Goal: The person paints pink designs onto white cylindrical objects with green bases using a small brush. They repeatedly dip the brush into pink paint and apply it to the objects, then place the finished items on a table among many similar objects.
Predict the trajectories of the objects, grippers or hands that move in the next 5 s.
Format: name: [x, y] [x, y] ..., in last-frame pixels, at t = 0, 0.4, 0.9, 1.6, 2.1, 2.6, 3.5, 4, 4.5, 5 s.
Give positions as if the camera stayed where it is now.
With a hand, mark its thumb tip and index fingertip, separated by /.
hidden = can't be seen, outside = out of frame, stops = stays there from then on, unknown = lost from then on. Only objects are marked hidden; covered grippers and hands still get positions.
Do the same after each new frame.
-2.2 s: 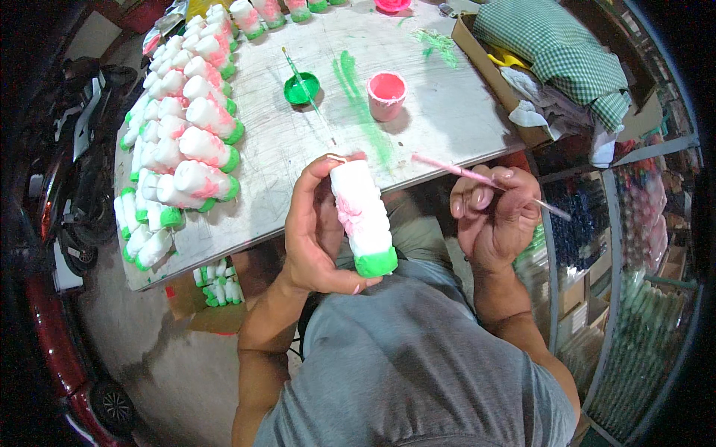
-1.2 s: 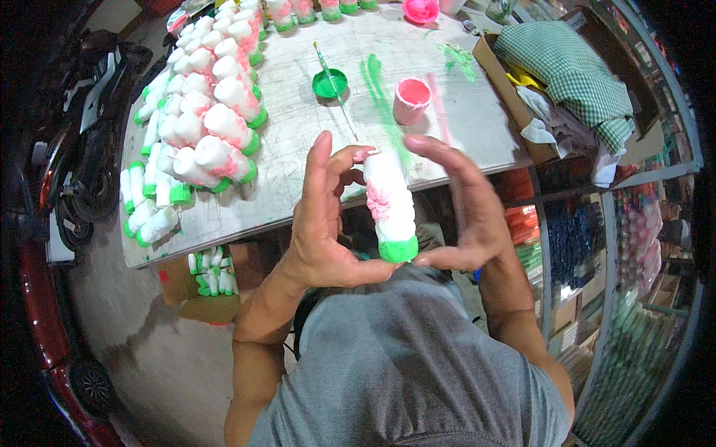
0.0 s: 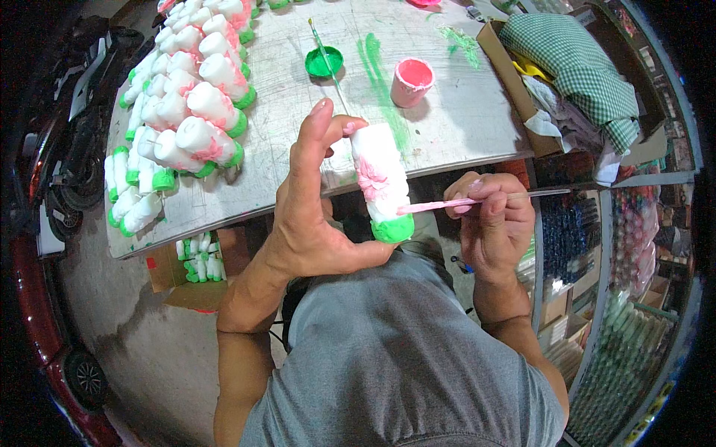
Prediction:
white candle with green base: [383, 182] [386, 179] [389, 175] [454, 189] [446, 174] [451, 155] [383, 140] [385, 141] [394, 147] [397, 149]
pink-stained paintbrush: [484, 200] [485, 201] [515, 197] [515, 141] [497, 128] [519, 118] [484, 163] [505, 204] [508, 218] [514, 211]
right hand: [499, 201]/[471, 189] [498, 205]/[472, 192] [538, 213]/[514, 189] [458, 257]/[485, 120] [457, 239]/[467, 105] [485, 221]/[495, 86] [498, 165]/[474, 155] [482, 205]/[481, 188] [475, 212]/[477, 200] [487, 205]/[482, 195]

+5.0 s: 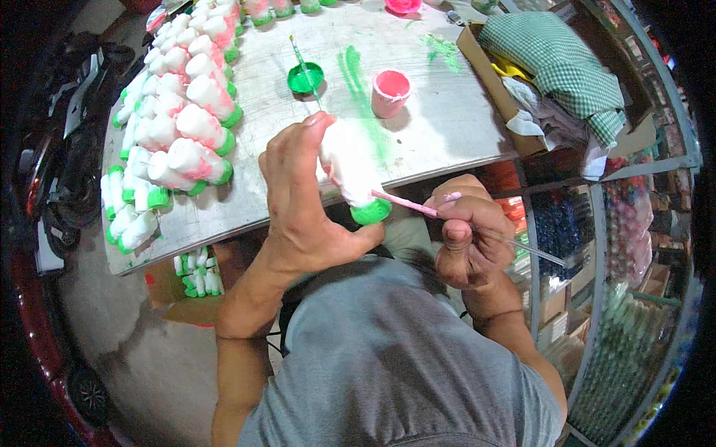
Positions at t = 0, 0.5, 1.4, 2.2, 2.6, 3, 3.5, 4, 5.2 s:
white candle with green base: [355, 170] [342, 172] [355, 168] [373, 156] [374, 161] [361, 162] [347, 169] [339, 175] [253, 182]
pink-stained paintbrush: [469, 225] [463, 231] [473, 215] [514, 190] [511, 196] [487, 207] [479, 214] [469, 231] [401, 59]
left hand: [362, 203]/[318, 114] [350, 205]/[304, 108] [364, 201]/[325, 108] [380, 204]/[324, 93] [382, 218]/[325, 93] [372, 216]/[314, 95] [354, 221]/[307, 109] [349, 227]/[294, 110] [282, 235]/[211, 115]
right hand: [439, 220]/[437, 211] [435, 229]/[437, 213] [445, 210]/[443, 201] [527, 205]/[510, 181] [525, 206]/[505, 184] [481, 217]/[469, 190] [467, 214]/[457, 197] [460, 224]/[450, 210] [367, 79]/[369, 64]

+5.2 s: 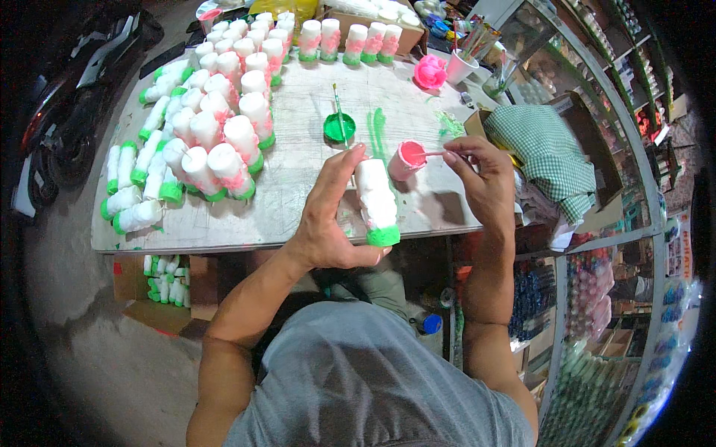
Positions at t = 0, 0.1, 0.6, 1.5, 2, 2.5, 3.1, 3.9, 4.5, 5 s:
white candle with green base: [377, 202] [374, 204] [360, 225] [624, 321] [477, 271] [459, 214] [420, 175] [416, 177] [420, 181] [432, 183]
pink-stained paintbrush: [467, 152] [465, 163] [477, 189] [587, 301] [536, 242] [528, 203] [498, 209] [465, 227] [469, 231] [491, 232]
left hand: [379, 242]/[363, 149] [375, 244]/[358, 152] [366, 267]/[342, 172] [601, 344]/[642, 304] [472, 304]/[474, 225] [452, 251]/[450, 163] [419, 207]/[405, 135] [413, 203]/[404, 146] [418, 206]/[410, 152] [432, 213]/[423, 151]
right hand: [445, 158]/[447, 149] [447, 166]/[449, 157] [476, 187]/[476, 184] [588, 312]/[584, 306] [537, 238]/[532, 233] [529, 198]/[522, 198] [499, 212]/[495, 207] [448, 222]/[459, 221] [456, 227]/[463, 227] [478, 230]/[482, 227]

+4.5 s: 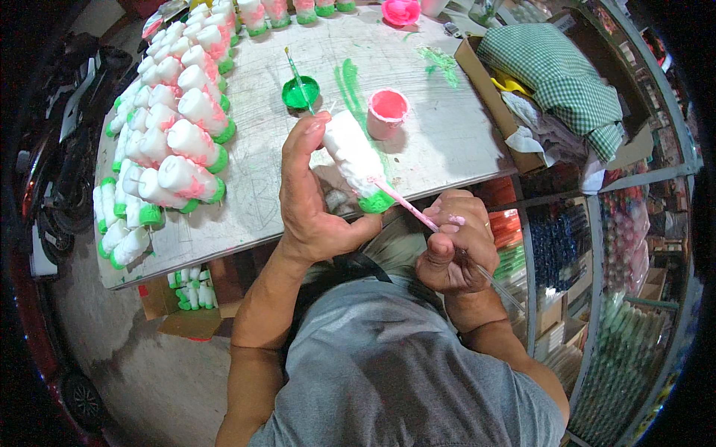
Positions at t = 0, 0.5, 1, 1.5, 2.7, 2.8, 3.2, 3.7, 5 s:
white candle with green base: [357, 161] [373, 163] [379, 161] [377, 164] [364, 168] [360, 169] [355, 174] [372, 176] [408, 190]
pink-stained paintbrush: [450, 241] [493, 239] [486, 221] [478, 238] [461, 229] [458, 232] [465, 230] [488, 196] [517, 185]
left hand: [371, 197]/[317, 120] [391, 208]/[332, 114] [392, 208]/[340, 111] [391, 204]/[340, 123] [379, 212]/[319, 127] [377, 212]/[313, 126] [377, 218]/[306, 129] [384, 225]/[332, 131] [412, 237]/[380, 133]
right hand: [421, 240]/[441, 232] [466, 240]/[476, 228] [469, 218]/[477, 212] [453, 235]/[467, 228] [443, 223]/[454, 221] [437, 224]/[449, 222] [447, 226]/[453, 227] [482, 198]/[482, 184] [515, 173]/[508, 177]

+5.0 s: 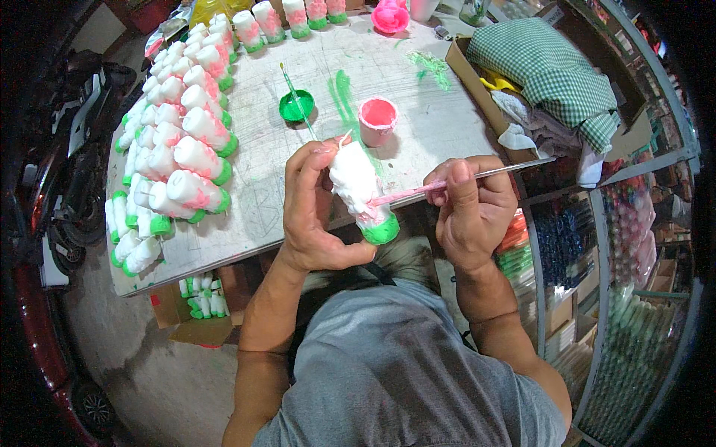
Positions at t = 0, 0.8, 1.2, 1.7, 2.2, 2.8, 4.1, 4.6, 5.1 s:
white candle with green base: [362, 191] [338, 205] [328, 213] [325, 216] [312, 218] [310, 212] [334, 206] [344, 202] [350, 199]
pink-stained paintbrush: [462, 179] [439, 199] [410, 260] [427, 232] [379, 97] [406, 137] [432, 198] [454, 211] [450, 183]
left hand: [375, 233]/[329, 145] [348, 238]/[303, 160] [339, 244]/[294, 167] [337, 245]/[301, 177] [332, 254]/[268, 176] [329, 247]/[268, 169] [347, 241]/[299, 169] [356, 239]/[312, 167] [363, 237]/[320, 163]
right hand: [457, 167]/[455, 172] [423, 187]/[429, 187] [372, 259]/[392, 243] [401, 220]/[410, 215] [347, 114]/[363, 106] [391, 138]/[401, 130] [416, 194]/[421, 187] [436, 210]/[440, 200] [438, 174]/[437, 176]

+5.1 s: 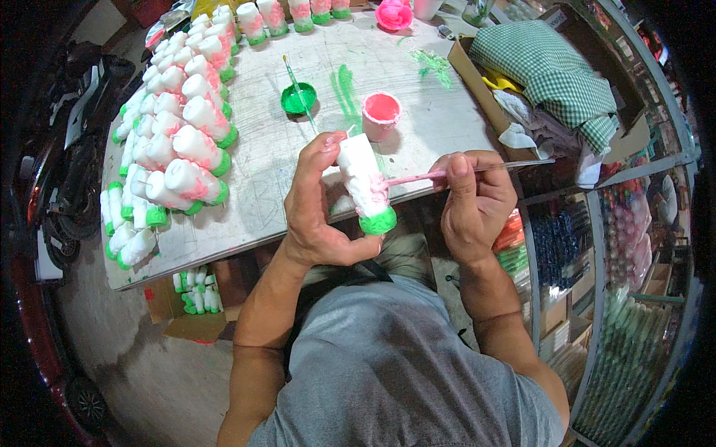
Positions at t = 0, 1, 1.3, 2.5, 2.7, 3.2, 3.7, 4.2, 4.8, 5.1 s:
white candle with green base: [366, 183] [356, 188] [361, 189] [341, 198] [337, 199] [333, 196] [346, 194] [353, 195] [353, 196] [355, 201]
pink-stained paintbrush: [467, 170] [458, 182] [467, 197] [435, 254] [417, 259] [426, 239] [450, 213] [447, 228] [445, 233] [455, 219]
left hand: [376, 225]/[338, 144] [367, 228]/[324, 156] [370, 225]/[333, 162] [352, 232]/[315, 160] [349, 230]/[311, 158] [349, 229]/[304, 157] [357, 226]/[318, 155] [364, 230]/[322, 154] [366, 230]/[327, 154] [366, 230]/[326, 159]
right hand: [456, 160]/[453, 163] [449, 171]/[448, 173] [442, 183]/[446, 184] [385, 247]/[404, 234] [374, 248]/[388, 241] [387, 240]/[398, 227] [427, 211]/[430, 200] [412, 224]/[424, 212] [405, 228]/[419, 215] [430, 216]/[436, 205]

